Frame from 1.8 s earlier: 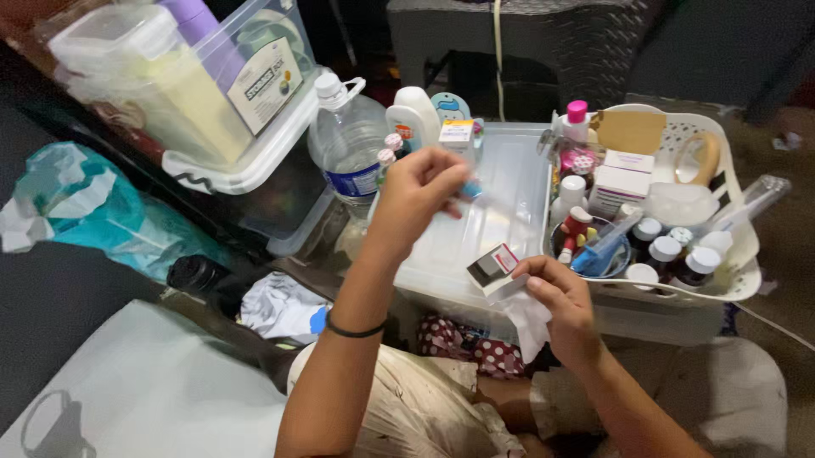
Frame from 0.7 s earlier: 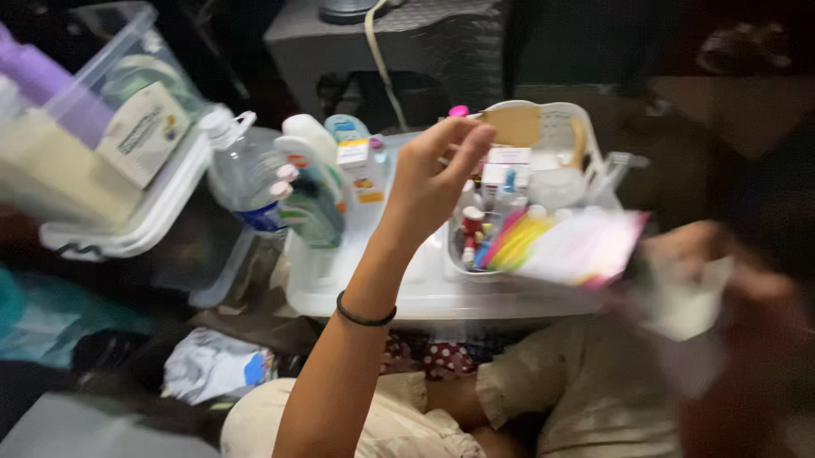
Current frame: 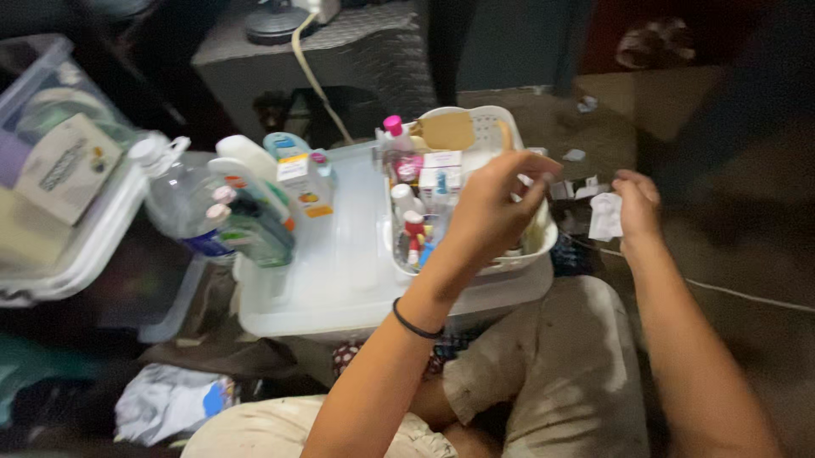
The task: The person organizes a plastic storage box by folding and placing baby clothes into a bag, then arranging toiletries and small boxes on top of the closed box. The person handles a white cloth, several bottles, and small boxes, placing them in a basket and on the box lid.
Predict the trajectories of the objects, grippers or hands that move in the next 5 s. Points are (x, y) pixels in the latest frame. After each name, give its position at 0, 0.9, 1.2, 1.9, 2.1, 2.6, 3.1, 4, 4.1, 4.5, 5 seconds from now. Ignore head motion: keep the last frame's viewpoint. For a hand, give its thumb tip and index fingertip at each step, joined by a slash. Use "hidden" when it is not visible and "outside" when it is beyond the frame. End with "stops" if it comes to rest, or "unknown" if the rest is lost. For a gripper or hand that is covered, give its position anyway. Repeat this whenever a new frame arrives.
white wipe: (606, 216) (497, 130) (447, 91) (572, 149) (504, 94) (487, 76) (462, 51) (317, 292) (308, 322) hidden hidden
yellow and white medicine box: (306, 186) (300, 184) (384, 42) (518, 161) (554, 193) stops
purple and white cetirizine box: (441, 160) (441, 160) (441, 160) (441, 160) (441, 160) (438, 157) (410, 114) (308, 269) (306, 275) (330, 288) (337, 297)
left hand: (548, 182)/(553, 169) (321, 224)/(326, 217) (363, 190)/(367, 180) (410, 138)/(412, 135) (411, 119)/(417, 118) (364, 145)/(367, 135) (331, 125)/(355, 127) (281, 270)/(338, 248) (275, 278)/(333, 250) (304, 277)/(361, 279) (310, 288)/(369, 280)
right hand: (619, 181)/(616, 171) (304, 195)/(316, 158) (399, 73)/(416, 21) (556, 112)/(597, 85) (481, 100)/(478, 81) (457, 158)/(418, 162) (465, 102)/(398, 72) (335, 335)/(299, 315) (341, 342)/(314, 336) (328, 266)/(296, 259) (349, 265)/(331, 257)

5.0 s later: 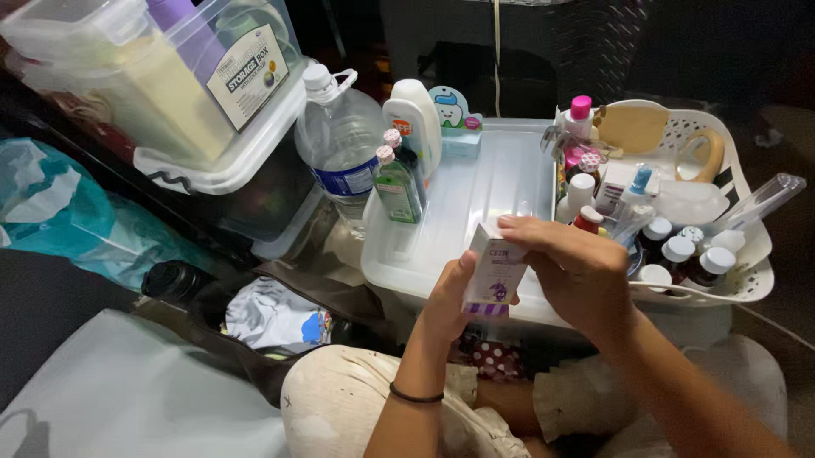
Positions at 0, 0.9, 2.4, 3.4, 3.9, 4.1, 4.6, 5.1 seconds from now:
white wipe: hidden (500, 237) (577, 270) (765, 248) (712, 249) (658, 254) (462, 268) (493, 248)
purple and white cetirizine box: (494, 271) (471, 246) (473, 158) (470, 164) stops
pink and white Rx medicine box: (616, 190) (616, 190) (616, 190) (613, 170) (544, 154) (507, 217) (479, 257) (492, 263)
left hand: (463, 253)/(512, 263) (461, 243)/(476, 233) (500, 167)/(454, 144) (596, 184)/(620, 154) (507, 127)/(513, 136) (483, 190)/(483, 196) (433, 223)/(489, 223) (520, 308)/(499, 227)
right hand: (521, 242)/(510, 227) (521, 235)/(516, 231) (597, 273)/(585, 260) (802, 242)/(796, 218) (744, 244)/(734, 221) (691, 250)/(678, 229) (488, 283)/(471, 268) (509, 244)/(501, 243)

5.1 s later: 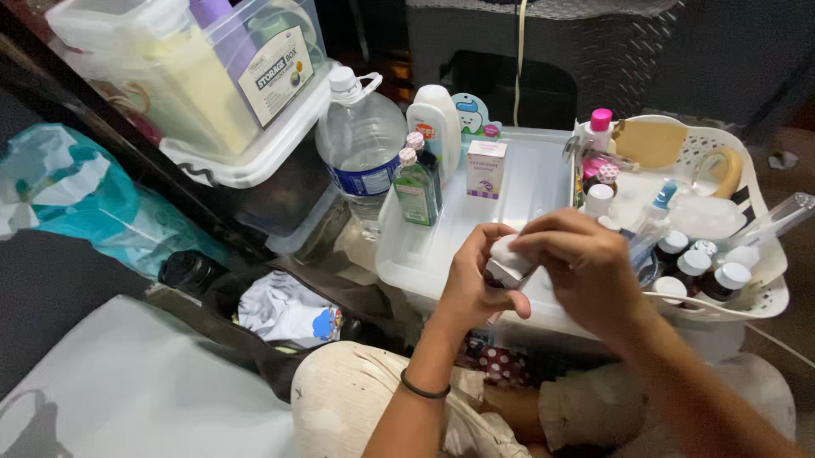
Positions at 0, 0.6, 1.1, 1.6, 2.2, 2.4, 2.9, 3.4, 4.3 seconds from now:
white wipe: (509, 249) (507, 289) (521, 241) (487, 292) (508, 264) (535, 273) (528, 310) (584, 313) outside
pink and white Rx medicine box: (507, 265) (506, 265) (503, 258) (465, 249) (523, 247) (488, 234) (496, 230) (493, 190) (516, 189)
left hand: (533, 310)/(515, 230) (538, 314)/(510, 239) (467, 243)/(462, 207) (438, 233)/(468, 216) (493, 239)/(502, 236) (458, 229)/(472, 221) (484, 227)/(470, 202) (469, 191)/(482, 166) (693, 148)/(702, 139)
right hand: (525, 246)/(517, 245) (540, 275)/(528, 275) (523, 250)/(513, 227) (504, 308)/(497, 288) (525, 273)/(519, 263) (559, 274)/(555, 263) (537, 307)/(538, 290) (594, 313)/(598, 295) outside

